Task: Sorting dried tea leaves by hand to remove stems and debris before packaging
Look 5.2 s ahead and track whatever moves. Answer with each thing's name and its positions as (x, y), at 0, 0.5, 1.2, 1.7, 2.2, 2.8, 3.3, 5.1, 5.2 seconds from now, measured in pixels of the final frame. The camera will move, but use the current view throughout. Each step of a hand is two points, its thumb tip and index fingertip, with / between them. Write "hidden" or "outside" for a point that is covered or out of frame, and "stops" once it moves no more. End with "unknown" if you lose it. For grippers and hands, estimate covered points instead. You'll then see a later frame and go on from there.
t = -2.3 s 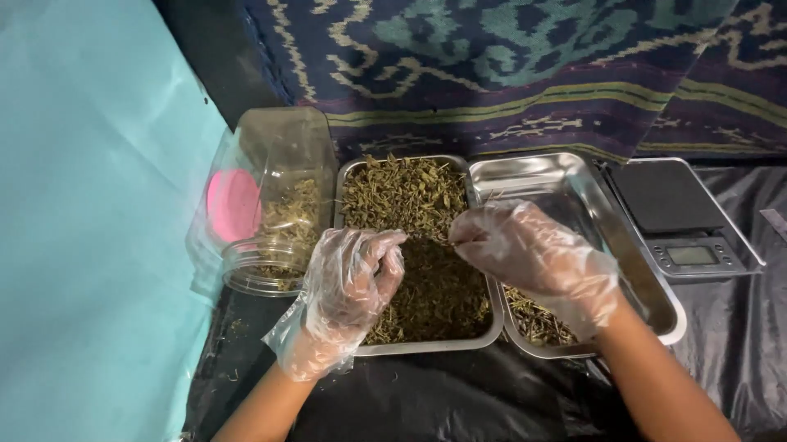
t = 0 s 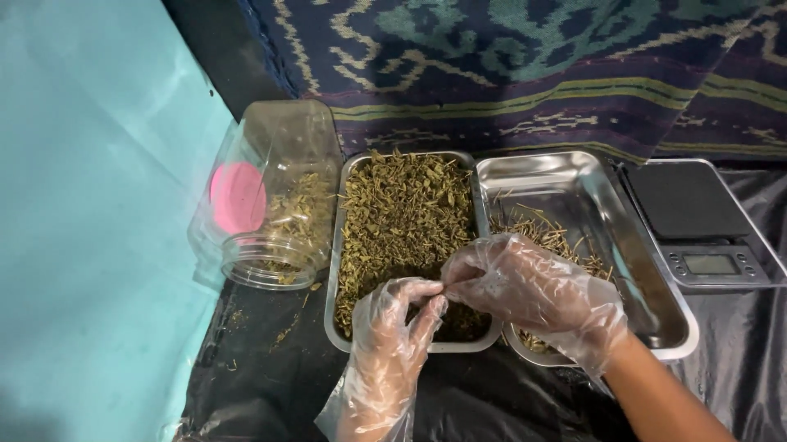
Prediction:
left hand: (440, 297)/(432, 287) (302, 295)/(297, 290) (327, 320)/(330, 325) (353, 246)/(388, 228) (402, 257)/(406, 238) (409, 234)/(411, 227) (460, 277)/(428, 232) (284, 303)/(298, 303) (302, 314)/(321, 311)
right hand: (447, 286)/(444, 296) (514, 228)/(464, 246) (538, 228)/(482, 229) (524, 233)/(483, 229) (510, 164)/(508, 148) (431, 196)/(430, 183) (463, 245)/(460, 239) (452, 277)/(437, 273) (482, 263)/(445, 269)

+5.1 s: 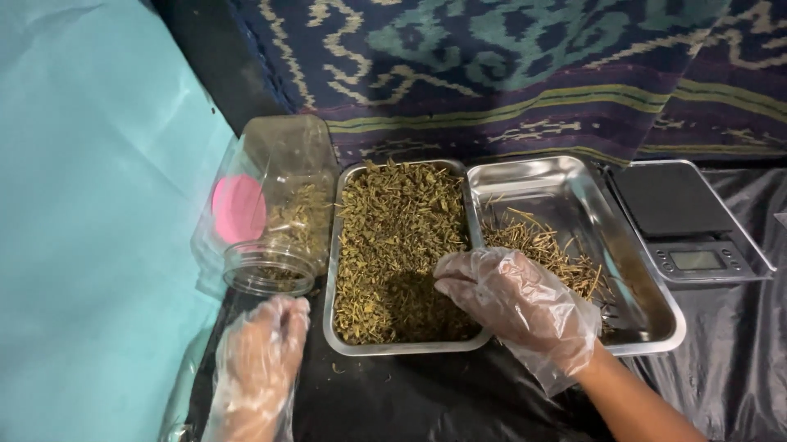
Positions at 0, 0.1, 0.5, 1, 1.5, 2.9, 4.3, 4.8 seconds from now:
pinch of dried tea leaves: hidden hidden hidden (419, 286) (426, 291) (420, 294) (406, 284) (395, 277)
left hand: (287, 309)/(300, 308) (305, 320)/(323, 317) (388, 257)/(412, 263) (428, 298)/(421, 277) (422, 286)/(421, 288) (432, 303)/(423, 285) (421, 285)/(413, 275) (408, 270)/(407, 262)
right hand: (448, 279)/(435, 276) (476, 263)/(442, 271) (467, 296)/(439, 273) (440, 288)/(433, 282) (451, 279)/(433, 278) (451, 288)/(443, 284) (477, 261)/(457, 259) (458, 314)/(446, 282)

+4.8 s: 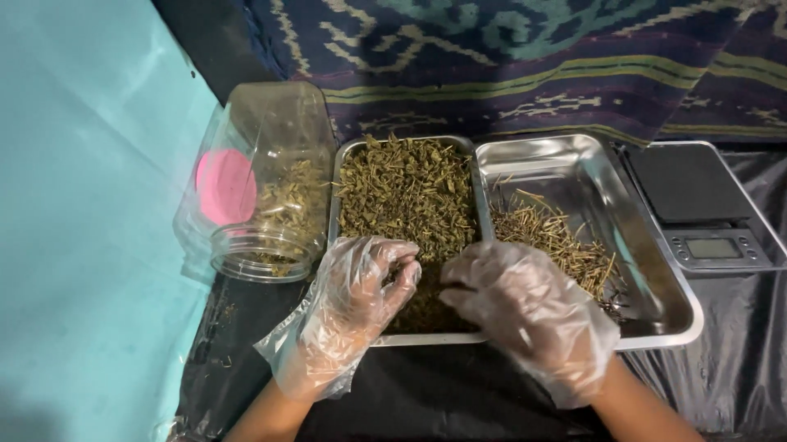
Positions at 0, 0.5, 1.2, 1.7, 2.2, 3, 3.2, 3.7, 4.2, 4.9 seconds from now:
pinch of dried tea leaves: (398, 266) (401, 270) (396, 269) (396, 271) (395, 271) (382, 258) (380, 262) stops
left hand: (413, 259)/(412, 250) (414, 265)/(414, 257) (411, 263)/(412, 254) (410, 263)/(411, 253) (408, 265)/(411, 256) (386, 251)/(399, 245) (392, 249)/(395, 246) (389, 248)/(392, 246) (387, 250)/(380, 244) (384, 247)/(385, 238)
right hand: (467, 307)/(453, 272) (455, 304)/(444, 307) (512, 269)/(490, 243) (478, 282)/(457, 272) (497, 236)/(485, 228) (491, 208)/(444, 214) (502, 206)/(447, 211) (520, 243)/(459, 219) (594, 161)/(537, 197) (530, 212)/(479, 220)

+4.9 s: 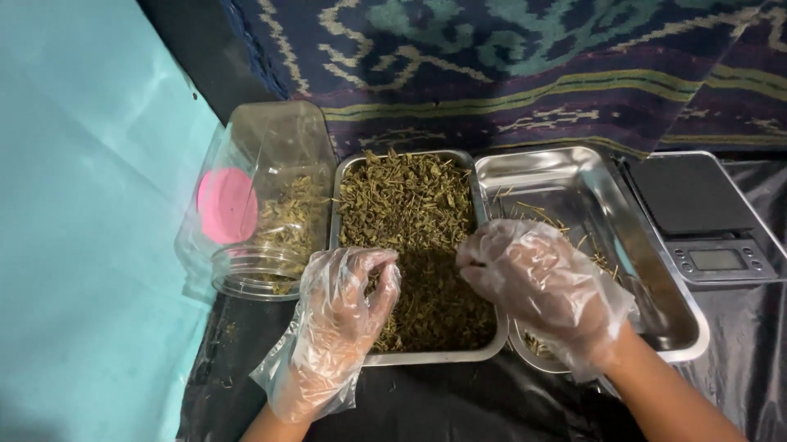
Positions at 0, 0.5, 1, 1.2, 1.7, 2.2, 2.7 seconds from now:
pinch of dried tea leaves: (375, 277) (381, 279) (423, 300) (383, 307) (264, 298) hidden hidden
left hand: (384, 265)/(385, 258) (392, 269)/(401, 266) (422, 296)/(421, 285) (403, 304)/(395, 291) (290, 285)/(278, 284) (388, 335)/(379, 321) (381, 323)/(379, 323)
right hand: (530, 228)/(479, 236) (450, 289)/(444, 277) (444, 290)/(438, 289) (442, 277)/(443, 276) (446, 277)/(444, 264) (444, 280)/(442, 270) (446, 282)/(442, 273)

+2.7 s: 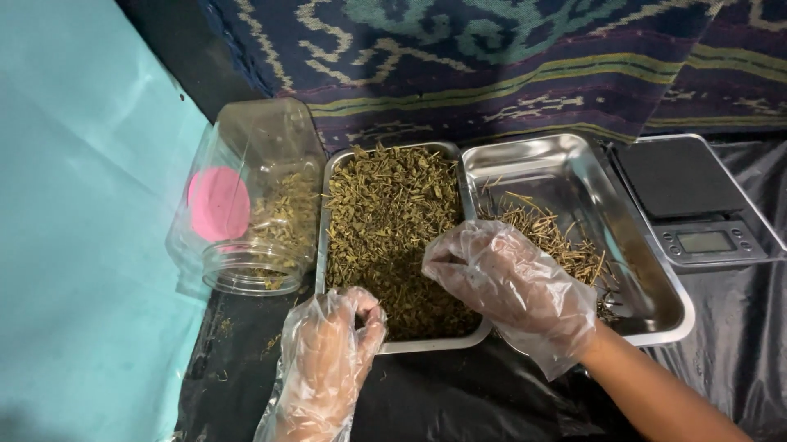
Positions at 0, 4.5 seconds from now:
left hand: (371, 314)/(369, 313) (408, 237)/(404, 229)
right hand: (429, 270)/(426, 261) (453, 283)/(434, 247)

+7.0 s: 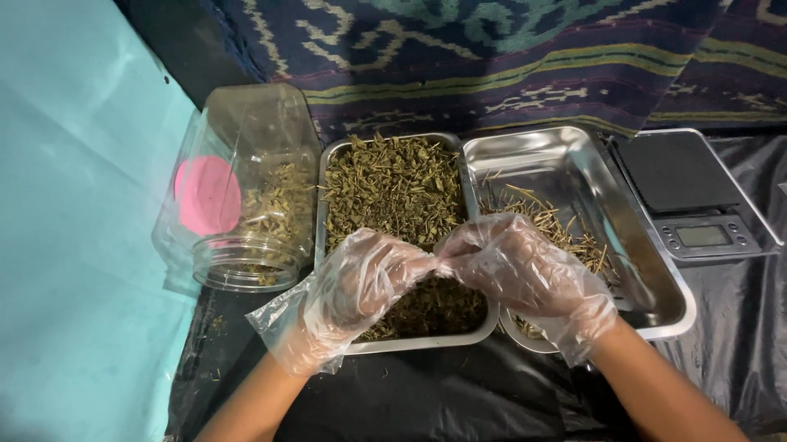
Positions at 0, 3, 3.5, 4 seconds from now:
small dried tea sprig: (437, 263) hidden (429, 252) (504, 226)
left hand: (413, 266)/(431, 259) (333, 257)/(341, 254) (408, 269)/(408, 258) (407, 235)/(411, 225)
right hand: (479, 245)/(441, 260) (490, 233)/(441, 251) (466, 257)/(444, 236) (588, 143)/(580, 183)

